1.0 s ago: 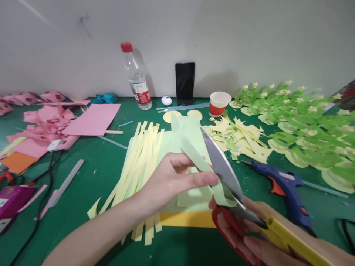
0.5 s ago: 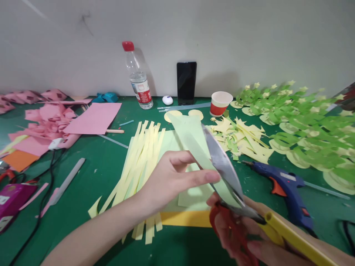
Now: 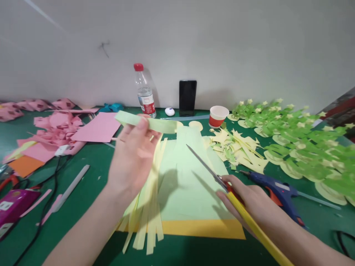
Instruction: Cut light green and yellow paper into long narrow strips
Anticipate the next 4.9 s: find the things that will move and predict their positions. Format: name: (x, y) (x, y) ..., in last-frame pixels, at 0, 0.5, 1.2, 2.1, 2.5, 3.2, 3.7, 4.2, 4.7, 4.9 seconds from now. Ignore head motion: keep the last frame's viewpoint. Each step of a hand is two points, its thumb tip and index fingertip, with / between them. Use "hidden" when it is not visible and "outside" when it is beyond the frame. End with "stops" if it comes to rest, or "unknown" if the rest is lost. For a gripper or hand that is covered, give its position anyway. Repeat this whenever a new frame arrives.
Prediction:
scissors with red and yellow handles: (225, 185) (208, 174) (213, 171) stops
light green paper strip: (146, 123) (180, 152) (210, 162) (213, 199) (207, 204) (225, 192) (255, 187) (223, 196) (221, 192) (225, 193)
left hand: (152, 115)/(146, 119) (190, 148)/(183, 150) (213, 190)/(211, 164) (228, 187)/(235, 199) (215, 176)/(207, 207) (234, 214)/(225, 233) unknown
right hand: (214, 191)/(216, 190) (210, 175)/(206, 168) (226, 159)/(245, 181) (210, 172)/(231, 183) (209, 167)/(228, 184) (214, 149)/(222, 164) (238, 125)/(244, 140) (215, 170)/(231, 191) (217, 167)/(243, 188) (219, 169)/(243, 191)

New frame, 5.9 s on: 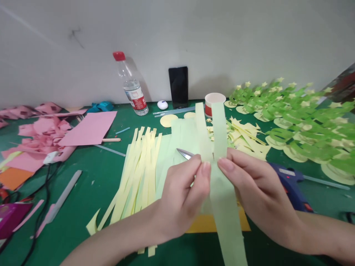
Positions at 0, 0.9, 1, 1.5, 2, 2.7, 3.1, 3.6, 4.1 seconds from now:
light green paper strip: (223, 191) (220, 189) (218, 189) (219, 189) (219, 186) (218, 183) (210, 176) (211, 180) (213, 180)
left hand: (209, 164)/(195, 191) (209, 160)/(196, 185) (207, 158)/(196, 182) (205, 162)/(189, 184) (206, 161)/(190, 183) (204, 161)/(190, 188) (197, 155)/(190, 180) (203, 159)/(192, 184) (202, 156)/(190, 182)
right hand: (215, 162)/(247, 184) (212, 157)/(240, 178) (211, 154)/(237, 177) (211, 156)/(235, 183) (212, 159)/(236, 179) (213, 159)/(238, 180) (211, 160)/(232, 182) (212, 158)/(227, 181) (211, 159)/(232, 180)

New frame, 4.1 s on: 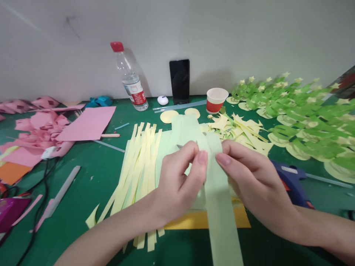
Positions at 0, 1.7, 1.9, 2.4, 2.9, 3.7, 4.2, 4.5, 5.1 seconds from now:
light green paper strip: (216, 177) (214, 174) (218, 174) (217, 173) (216, 172) (218, 175) (218, 165) (218, 166) (215, 160)
left hand: (204, 152)/(192, 178) (208, 150)/(199, 181) (211, 151)/(196, 183) (207, 158)/(193, 183) (206, 160)/(197, 188) (210, 159)/(198, 186) (212, 157)/(197, 184) (213, 162)/(200, 187) (211, 160)/(192, 184)

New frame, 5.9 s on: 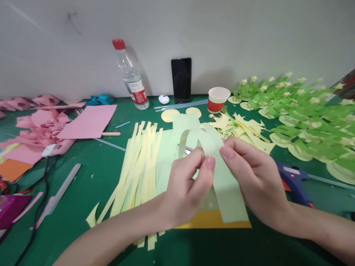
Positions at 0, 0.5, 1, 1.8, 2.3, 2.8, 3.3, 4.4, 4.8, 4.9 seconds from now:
light green paper strip: (215, 151) (211, 146) (210, 146) (210, 141) (208, 141) (209, 141) (205, 141) (202, 132) (213, 141) (208, 129)
left hand: (215, 157)/(196, 179) (210, 150)/(199, 175) (213, 155)/(199, 178) (214, 156)/(199, 180) (208, 151)/(198, 176) (208, 150)/(195, 174) (205, 148)/(198, 172) (216, 151)/(208, 173) (186, 185)/(173, 206) (164, 178)/(156, 198)
right hand: (216, 147)/(234, 172) (215, 149)/(231, 169) (222, 147)/(234, 169) (219, 150)/(243, 173) (215, 146)/(228, 168) (213, 149)/(234, 171) (211, 145)/(221, 169) (210, 145)/(211, 125) (243, 101)/(228, 98) (236, 99)/(225, 91)

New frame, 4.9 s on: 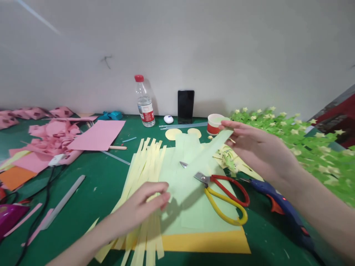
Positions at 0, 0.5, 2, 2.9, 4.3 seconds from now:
light green paper strip: (209, 151) (173, 130) (163, 129) stops
yellow paper circle: (174, 134) (174, 134) (175, 133) (176, 125) (237, 183)
left hand: (171, 192)/(163, 211) (140, 136)/(140, 140) (175, 140)/(176, 135) (173, 131)/(171, 131) (218, 172)/(218, 177)
right hand: (230, 130)/(221, 124) (190, 120)/(187, 120) unknown

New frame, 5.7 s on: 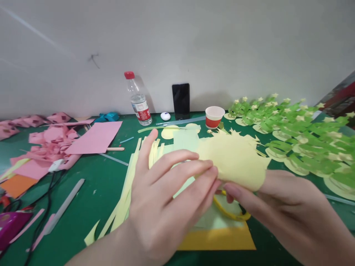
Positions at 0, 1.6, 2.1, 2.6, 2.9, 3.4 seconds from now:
yellow paper circle: hidden (221, 150) (242, 139) (234, 144) stops
left hand: (207, 178)/(217, 183) (207, 168)/(223, 172) unknown

